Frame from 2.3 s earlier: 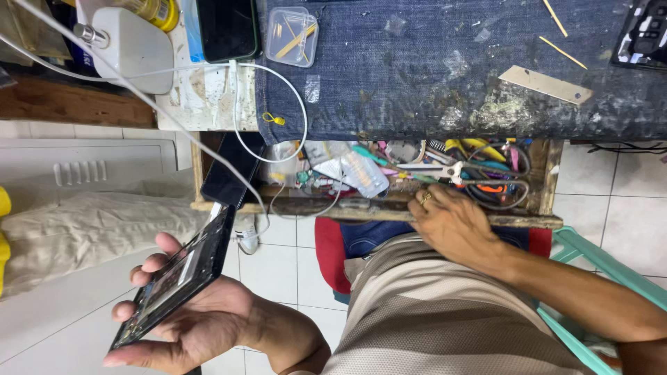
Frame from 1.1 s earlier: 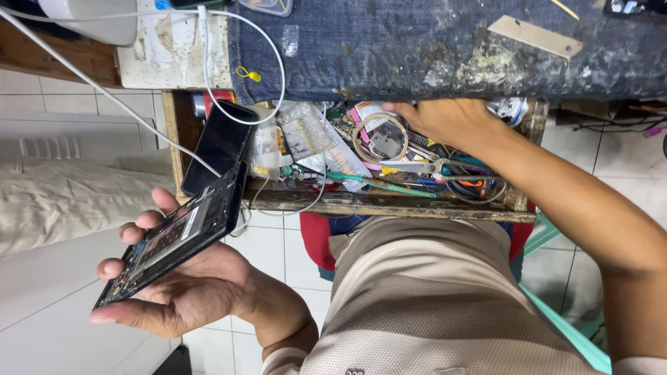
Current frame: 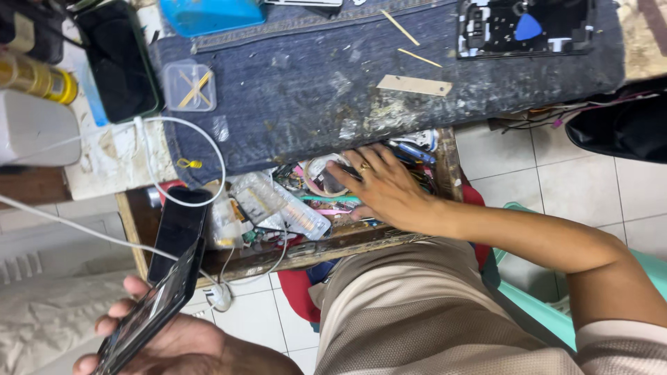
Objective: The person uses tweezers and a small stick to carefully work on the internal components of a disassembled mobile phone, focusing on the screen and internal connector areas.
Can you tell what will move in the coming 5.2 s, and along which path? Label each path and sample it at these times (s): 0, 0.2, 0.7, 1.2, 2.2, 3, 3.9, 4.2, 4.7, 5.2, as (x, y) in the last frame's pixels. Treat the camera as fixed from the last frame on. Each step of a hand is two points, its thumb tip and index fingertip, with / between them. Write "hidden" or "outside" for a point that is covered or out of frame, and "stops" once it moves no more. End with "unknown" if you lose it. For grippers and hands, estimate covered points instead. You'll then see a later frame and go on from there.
disassembled black phone: (152, 310) (147, 313) (147, 319) (146, 322) (252, 255) (265, 251) (238, 283) (223, 280) (210, 289) (194, 294)
left hand: (119, 374)/(105, 358) outside/(87, 361) outside/(97, 363) outside/(106, 358) (179, 313)/(204, 284) (199, 292)/(212, 270) (166, 349)/(186, 316) (151, 348)/(172, 314) (142, 358)/(159, 325) (126, 369)/(145, 328)
right hand: (353, 215)/(331, 163) (394, 214)/(373, 162) (414, 174)/(387, 146) (408, 169)/(374, 151) outside outside outside (517, 232)/(492, 214) (364, 169)/(357, 155) (443, 184)/(436, 178)

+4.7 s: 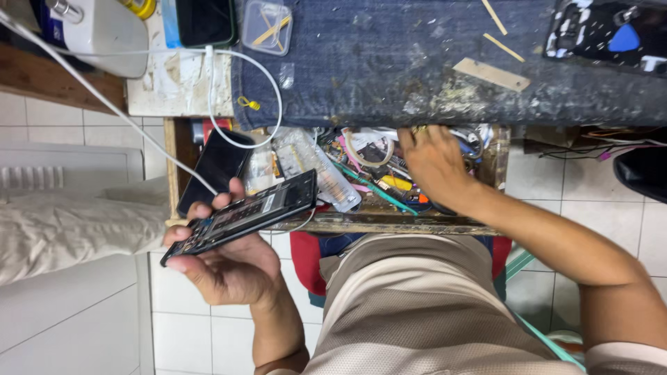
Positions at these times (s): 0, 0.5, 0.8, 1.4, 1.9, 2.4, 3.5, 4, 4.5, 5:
disassembled black phone: (244, 217) (226, 219) (240, 216) (230, 220) (250, 219) (376, 133) (420, 68) (421, 71) stops
metal tweezers: hidden hidden hidden hidden outside (615, 154) (536, 51) (529, 60) (522, 63) (514, 66)
left hand: (169, 264)/(191, 237) (150, 271)/(176, 237) (160, 264)/(194, 236) (167, 268)/(191, 241) (183, 258)/(203, 234) (311, 146)/(305, 130) (372, 79)/(356, 75) (374, 79)/(357, 76) (372, 81)/(356, 76) (369, 83)/(355, 78)
right hand: (405, 146)/(403, 130) (482, 178)/(475, 170) (475, 195)/(475, 185) (468, 195)/(459, 169) outside (570, 128)/(579, 128) (497, 54)/(512, 50) (494, 61)/(507, 57) (490, 65)/(499, 56) (484, 69)/(494, 54)

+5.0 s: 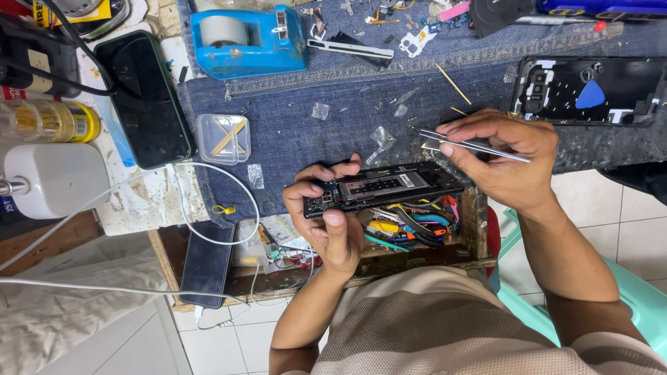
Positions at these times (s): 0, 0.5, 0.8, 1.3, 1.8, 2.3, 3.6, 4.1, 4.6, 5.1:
disassembled black phone: (382, 187) (382, 187) (382, 187) (378, 186) (370, 183) (329, 181) stops
metal tweezers: (474, 147) (474, 145) (477, 145) (470, 232) (458, 227) (417, 244) (391, 236) (404, 222) (386, 232) (386, 230)
right hand: (445, 147)/(453, 136) (444, 146)/(450, 135) (446, 144)/(455, 136) (428, 229)/(445, 214) (419, 228)/(433, 214) (400, 251)/(394, 240) (381, 233)/(376, 227) (396, 214)/(394, 213) (374, 231)/(371, 225) (371, 229)/(373, 221)

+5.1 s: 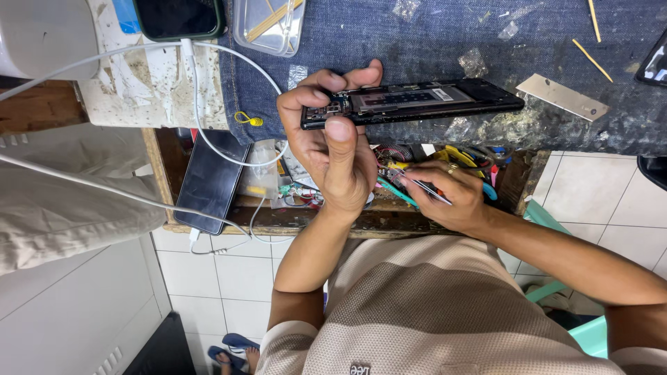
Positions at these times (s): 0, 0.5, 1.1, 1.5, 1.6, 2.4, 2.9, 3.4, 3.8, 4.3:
disassembled black phone: (411, 101) (412, 104) (413, 105) (413, 104) (411, 105) (457, 116) (450, 112) stops
metal tweezers: (423, 185) (417, 185) (417, 184) (417, 183) (418, 183) (574, 210) (537, 193) (535, 189) (539, 190) (545, 184)
left hand: (340, 128)/(325, 106) (342, 129)/(327, 109) (343, 131)/(327, 110) (343, 131)/(327, 110) (343, 131)/(326, 110) (393, 135)/(365, 103) stops
right hand: (405, 182)/(411, 173) (402, 178)/(404, 172) (402, 179)/(404, 172) (403, 179)/(405, 171) (402, 179)/(405, 172) (522, 197)/(565, 190) (482, 177)/(518, 166) (481, 171)/(517, 161) (483, 174)/(520, 161) (491, 166)/(525, 156)

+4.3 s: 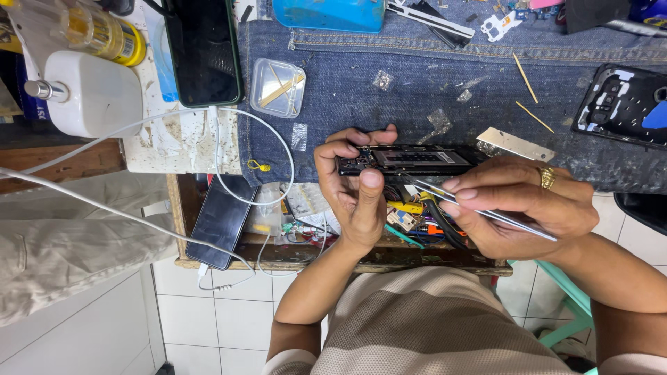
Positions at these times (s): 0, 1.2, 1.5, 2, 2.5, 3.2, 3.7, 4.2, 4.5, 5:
disassembled black phone: (415, 159) (416, 161) (416, 161) (419, 161) (428, 164) (425, 163) (423, 160) (416, 158) stops
metal tweezers: (485, 210) (486, 212) (484, 212) (522, 206) (573, 158) (512, 131) stops
short wooden stick: (535, 117) (535, 117) (535, 117) (535, 117) (535, 117) (525, 110) (514, 119) (441, 169) (437, 174) (437, 178)
right hand: (448, 199)/(468, 191) (447, 200)/(466, 191) (445, 202)/(465, 191) (481, 190)/(511, 181) (547, 173)/(569, 145) (542, 124)/(546, 115) (521, 140)/(522, 121) (422, 173)/(431, 165) (418, 172)/(427, 167) (422, 175)/(426, 170)

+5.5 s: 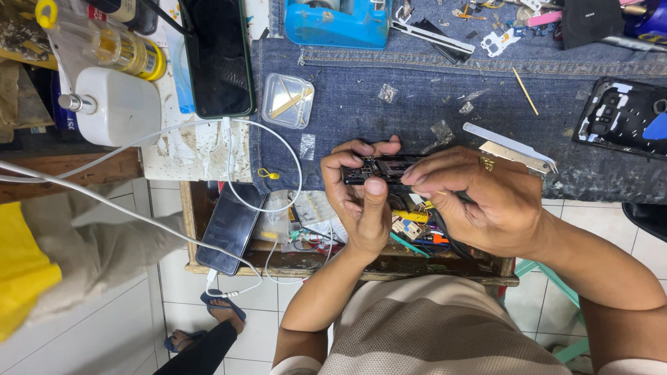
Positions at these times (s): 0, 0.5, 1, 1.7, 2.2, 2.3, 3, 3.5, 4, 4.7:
short wooden stick: (427, 189) (427, 194) hidden hidden (440, 180) (438, 172) (438, 180) (421, 190) (430, 199) (435, 194)
right hand: (420, 184)/(425, 180) (415, 188)/(421, 183) (418, 189)/(417, 187) (416, 184)/(419, 180) (423, 179)/(433, 172) (426, 174)/(435, 165) (423, 175)/(433, 171) (413, 188)/(424, 184) (418, 189)/(430, 188) (423, 187)/(433, 183)

